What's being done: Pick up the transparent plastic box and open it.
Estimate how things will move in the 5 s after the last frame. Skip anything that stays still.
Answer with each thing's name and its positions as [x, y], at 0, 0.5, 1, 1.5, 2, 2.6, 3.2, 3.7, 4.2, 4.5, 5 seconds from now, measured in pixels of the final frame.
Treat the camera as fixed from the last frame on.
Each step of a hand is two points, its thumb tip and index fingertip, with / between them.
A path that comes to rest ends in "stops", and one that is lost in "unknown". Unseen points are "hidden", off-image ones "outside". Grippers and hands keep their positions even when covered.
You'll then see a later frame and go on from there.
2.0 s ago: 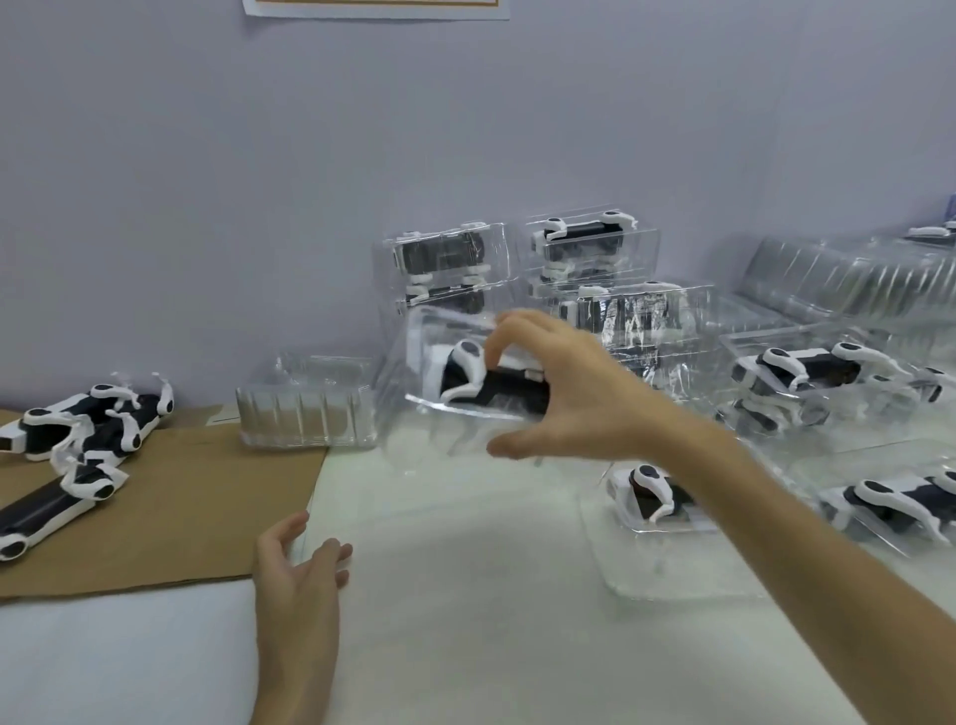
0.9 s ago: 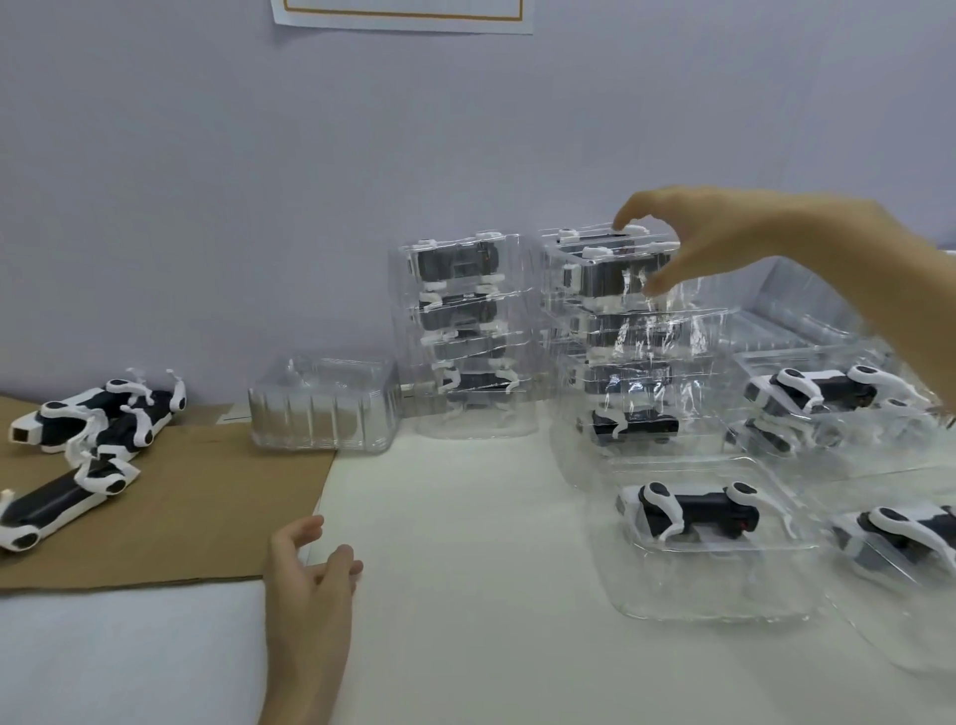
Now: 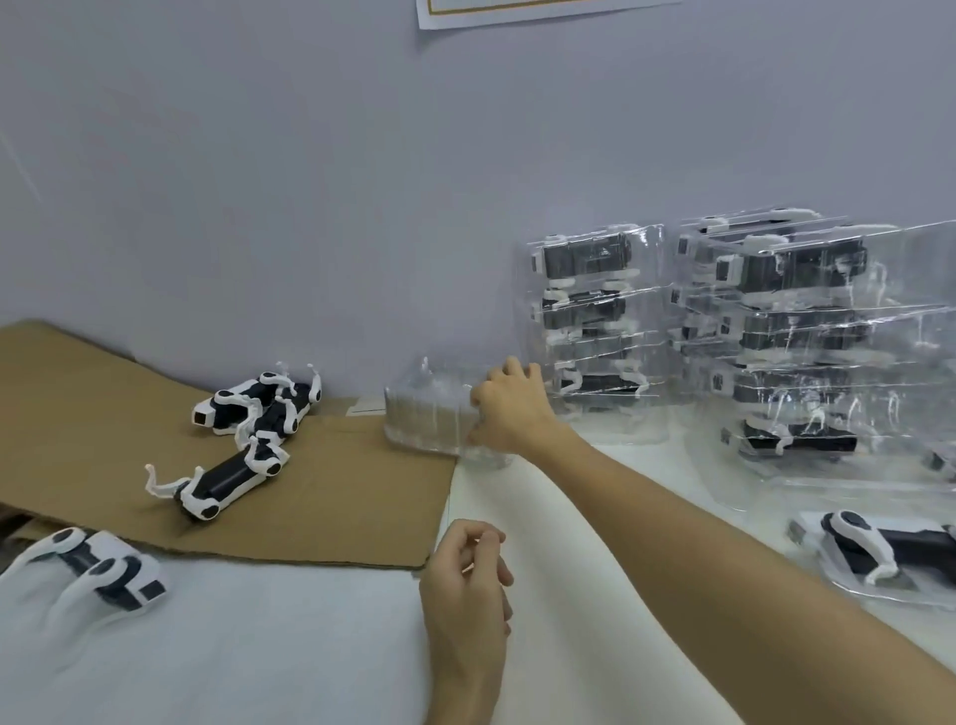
stack of nested clear plastic trays: [445, 413] [545, 464] [623, 515] [627, 531] [646, 533] [651, 518] [673, 506] [683, 497] [474, 495] [504, 496] [527, 471]
left hand: [486, 536]/[507, 550] [520, 528]/[529, 533] [589, 551]/[582, 561] [575, 546]/[586, 571] [614, 583]/[619, 569] [616, 631]/[616, 625] [656, 611]/[655, 597] [638, 598]/[638, 578] [427, 522]/[428, 494] [470, 527]/[484, 591] [573, 566]/[539, 491]
right hand: [471, 425]/[482, 410] [574, 516]/[579, 515] [621, 573]/[612, 536] [615, 566]/[625, 516] [615, 602]/[630, 511] [608, 615]/[646, 484] [639, 612]/[690, 437] [652, 584]/[723, 417] [702, 498]/[729, 458] [707, 489]/[717, 479] [700, 495]/[714, 485]

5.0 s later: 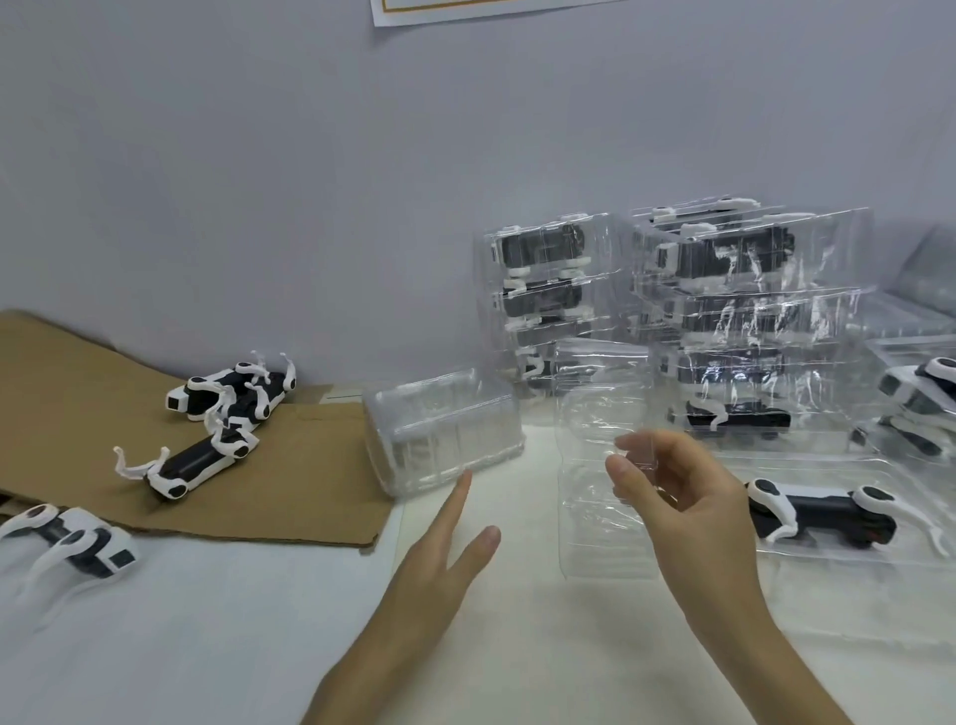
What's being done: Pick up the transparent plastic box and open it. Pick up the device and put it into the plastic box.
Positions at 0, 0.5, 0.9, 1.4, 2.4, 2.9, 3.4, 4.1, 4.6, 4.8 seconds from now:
clear plastic tray: [609, 457] [499, 467] [507, 475] [519, 553] [515, 564] [515, 564] [539, 569] [543, 588] stops
black and white robot dog: [199, 462] [199, 462] [199, 462] [199, 462] [389, 422] [539, 465] [596, 449] [537, 534] stops
left hand: [499, 527]/[479, 463] [497, 519]/[500, 521] [500, 529]/[504, 537] [283, 457]/[248, 446] [356, 404]/[366, 392] [465, 435]/[474, 441] [460, 528]/[466, 487] [456, 522]/[486, 501] [470, 525]/[488, 519] [465, 531]/[485, 522]
right hand: [611, 460]/[620, 450] [531, 527]/[529, 494] [543, 515]/[536, 478] [557, 584]/[528, 554] [539, 538]/[523, 511] [526, 556]/[556, 442] [620, 474]/[623, 420] [581, 491]/[574, 505] [569, 491]/[565, 504] [565, 494]/[553, 503]

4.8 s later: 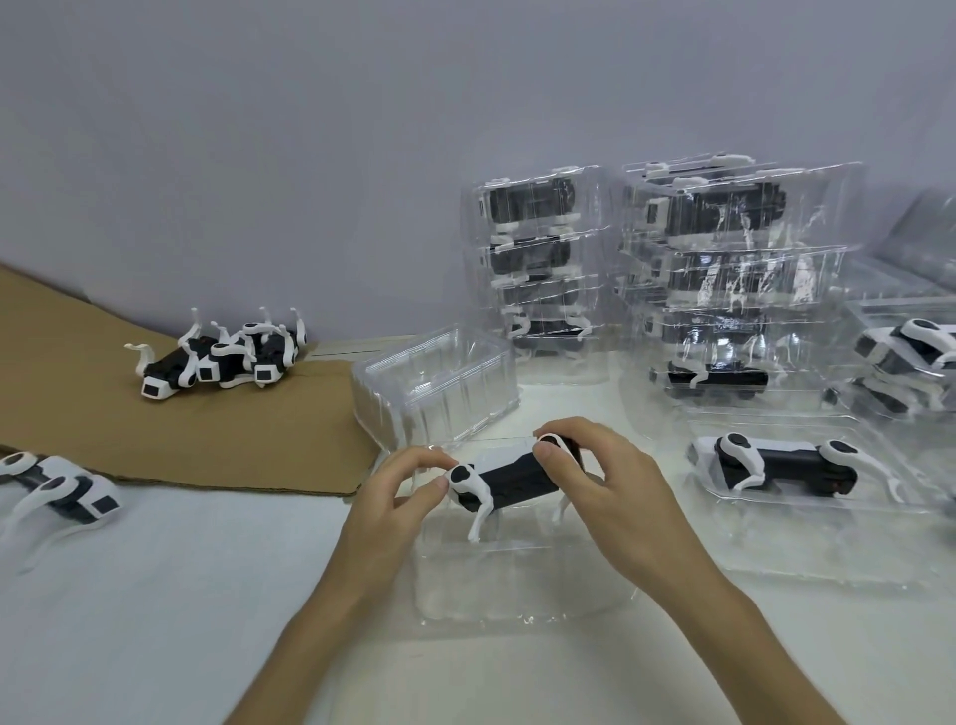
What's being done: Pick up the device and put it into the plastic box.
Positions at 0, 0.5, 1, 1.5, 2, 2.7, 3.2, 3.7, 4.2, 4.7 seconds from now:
clear plastic tray: [520, 531] [522, 531] [510, 525] [503, 522] [486, 497] [490, 460] [486, 467] [485, 469] [483, 466] [508, 501]
black and white robot dog: [514, 480] [519, 479] [508, 482] [500, 487] [489, 469] [485, 451] [480, 450] [480, 451] [482, 447] [513, 478]
left hand: [445, 478]/[465, 471] [457, 495]/[464, 471] [451, 490]/[454, 467] [434, 476]/[433, 445] [440, 476]/[441, 425] [441, 490]/[415, 391] [441, 479]/[422, 412] [436, 476]/[426, 422] [390, 423]/[410, 411] [440, 478]/[429, 424]
right hand: [544, 443]/[531, 453] [554, 435]/[538, 446] [579, 420]/[559, 403] [551, 441]/[569, 419] [543, 450]/[554, 382] [554, 486]/[571, 366] [551, 469]/[564, 380] [530, 461]/[562, 379] [546, 443]/[563, 396] [502, 551]/[521, 466]

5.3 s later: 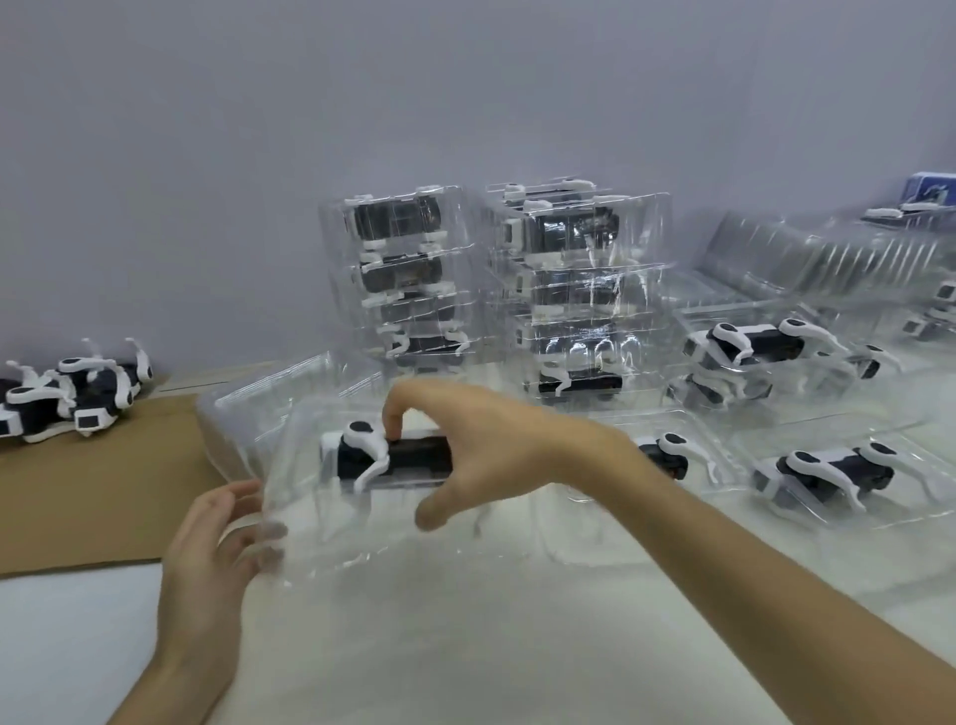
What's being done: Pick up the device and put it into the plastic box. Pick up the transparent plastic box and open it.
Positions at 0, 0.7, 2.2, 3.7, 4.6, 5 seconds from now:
stack of nested clear plastic trays: [288, 414] [288, 414] [287, 426] [326, 452] stops
clear plastic tray: [396, 486] [801, 266] [677, 270] stops
black and white robot dog: [406, 456] [805, 266] [673, 269] stops
left hand: [229, 502]/[262, 491] [271, 503]/[283, 491] [255, 511]/[233, 466] [323, 497]/[323, 481] [304, 507]/[317, 489] [309, 509]/[291, 516]
right hand: [415, 517]/[390, 434] [787, 298]/[803, 258] [338, 454]/[304, 414] [359, 488]/[388, 475] [375, 461]/[376, 470] [368, 468]/[372, 468]

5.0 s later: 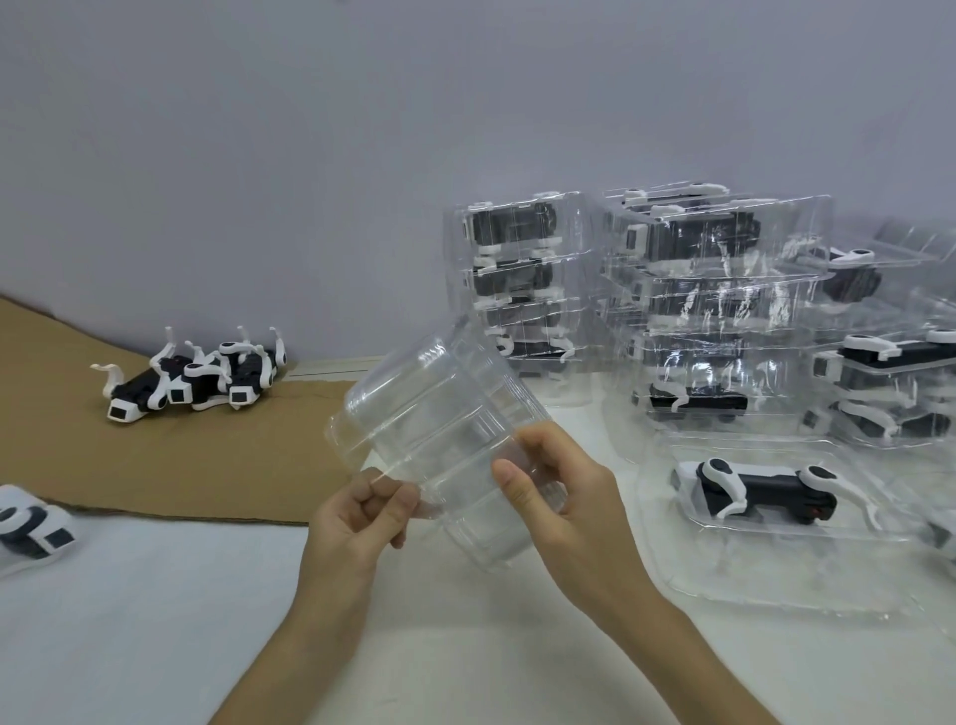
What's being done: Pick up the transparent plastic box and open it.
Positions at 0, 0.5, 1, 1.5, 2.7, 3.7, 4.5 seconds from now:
stack of nested clear plastic trays: [453, 442] [451, 444] [451, 446] [454, 445] [312, 449] [296, 454] [296, 454]
clear plastic tray: hidden hidden hidden hidden [534, 408] [468, 453] [467, 439]
left hand: [435, 496]/[418, 500] [415, 501]/[432, 492] [426, 496]/[440, 487] [435, 506]/[433, 501] [303, 468]/[279, 460] [438, 503]/[461, 478] [421, 484]/[429, 493]
right hand: [495, 463]/[497, 464] [482, 482]/[499, 458] [485, 483]/[501, 459] [484, 489]/[502, 465] [533, 477]/[543, 441] [482, 474]/[496, 467] [510, 450]/[520, 432]

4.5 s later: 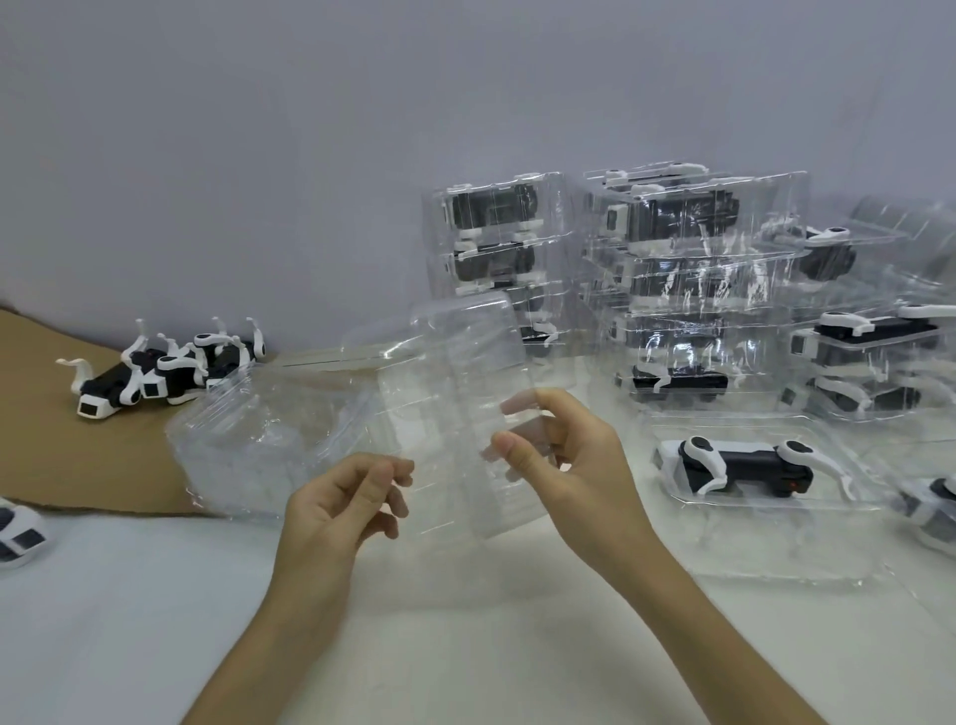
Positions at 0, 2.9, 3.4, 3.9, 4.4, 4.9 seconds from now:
stack of nested clear plastic trays: [272, 444] [391, 368] [359, 365] [356, 347] stops
clear plastic tray: [448, 423] hidden [224, 440] [327, 413] [448, 429] [466, 466]
right hand: [492, 433]/[502, 414] [391, 413]/[383, 391] [336, 428]/[310, 387] [442, 419]/[415, 435] [533, 452]/[516, 423] [539, 456]/[516, 427]

